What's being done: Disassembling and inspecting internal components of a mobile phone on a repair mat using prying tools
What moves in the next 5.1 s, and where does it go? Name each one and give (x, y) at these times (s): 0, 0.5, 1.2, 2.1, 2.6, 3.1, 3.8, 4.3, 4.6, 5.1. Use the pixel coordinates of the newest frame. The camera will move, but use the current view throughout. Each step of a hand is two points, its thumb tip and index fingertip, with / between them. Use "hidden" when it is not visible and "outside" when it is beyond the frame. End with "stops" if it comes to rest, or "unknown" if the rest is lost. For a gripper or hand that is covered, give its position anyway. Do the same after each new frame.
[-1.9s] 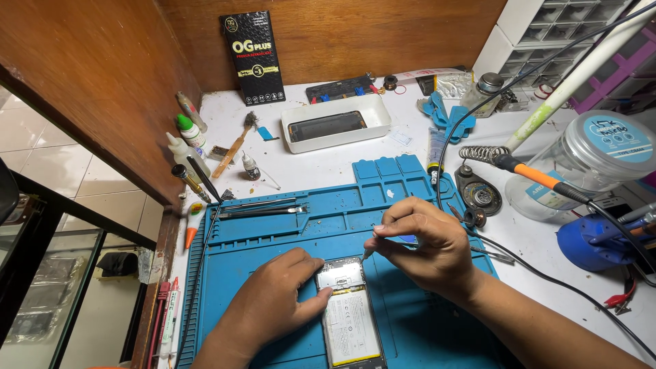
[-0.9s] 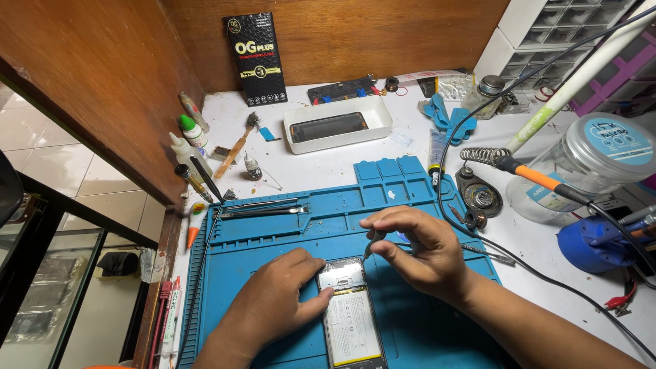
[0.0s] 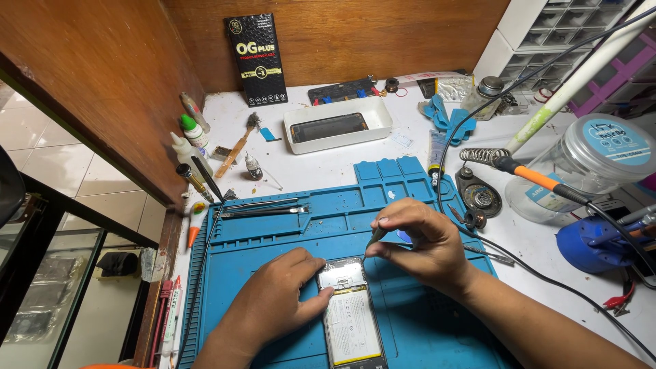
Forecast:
green precision screwdriver: (375, 239) (377, 238) (385, 230) (382, 225) (380, 227) (381, 224) (392, 221) (403, 212) (402, 222) hidden
right hand: (373, 258)/(384, 228) (379, 238)/(391, 223) (379, 246)/(391, 214) (377, 241)/(381, 200) (376, 247)/(379, 206) (379, 236)/(377, 196) (376, 239)/(387, 201) (404, 216)/(410, 176) (390, 226)/(391, 185) (391, 271)/(379, 254)

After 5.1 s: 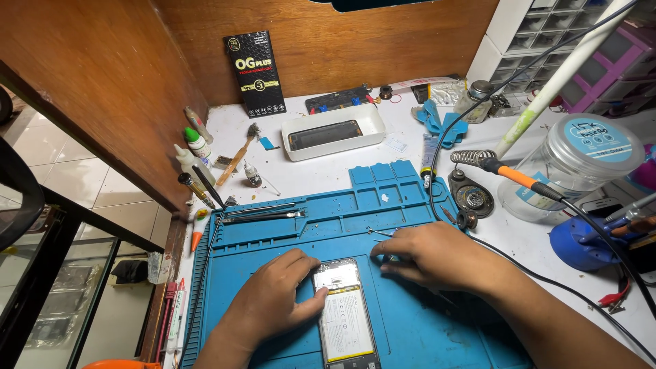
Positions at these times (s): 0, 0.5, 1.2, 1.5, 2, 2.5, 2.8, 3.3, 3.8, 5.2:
black motherboard cover plate: (336, 273) (335, 273) (334, 271) (332, 265) (337, 270) (328, 257) (323, 242) (302, 226) (280, 225) (287, 249)
left hand: (324, 290)/(320, 265) (324, 287)/(320, 265) (327, 293)/(321, 268) (322, 286)/(313, 276) (319, 289)/(318, 278) (307, 266)/(309, 263) (301, 241)/(308, 237) (279, 228)/(288, 221) (254, 231)/(263, 226) (265, 250)/(272, 246)
right hand: (383, 271)/(373, 255) (367, 273)/(355, 262) (365, 277)/(363, 273) (358, 278)/(353, 266) (369, 289)/(356, 280) (362, 227)/(346, 221) (346, 215)/(330, 239) (356, 232)/(333, 219) (344, 217)/(311, 200) (395, 245)/(382, 233)

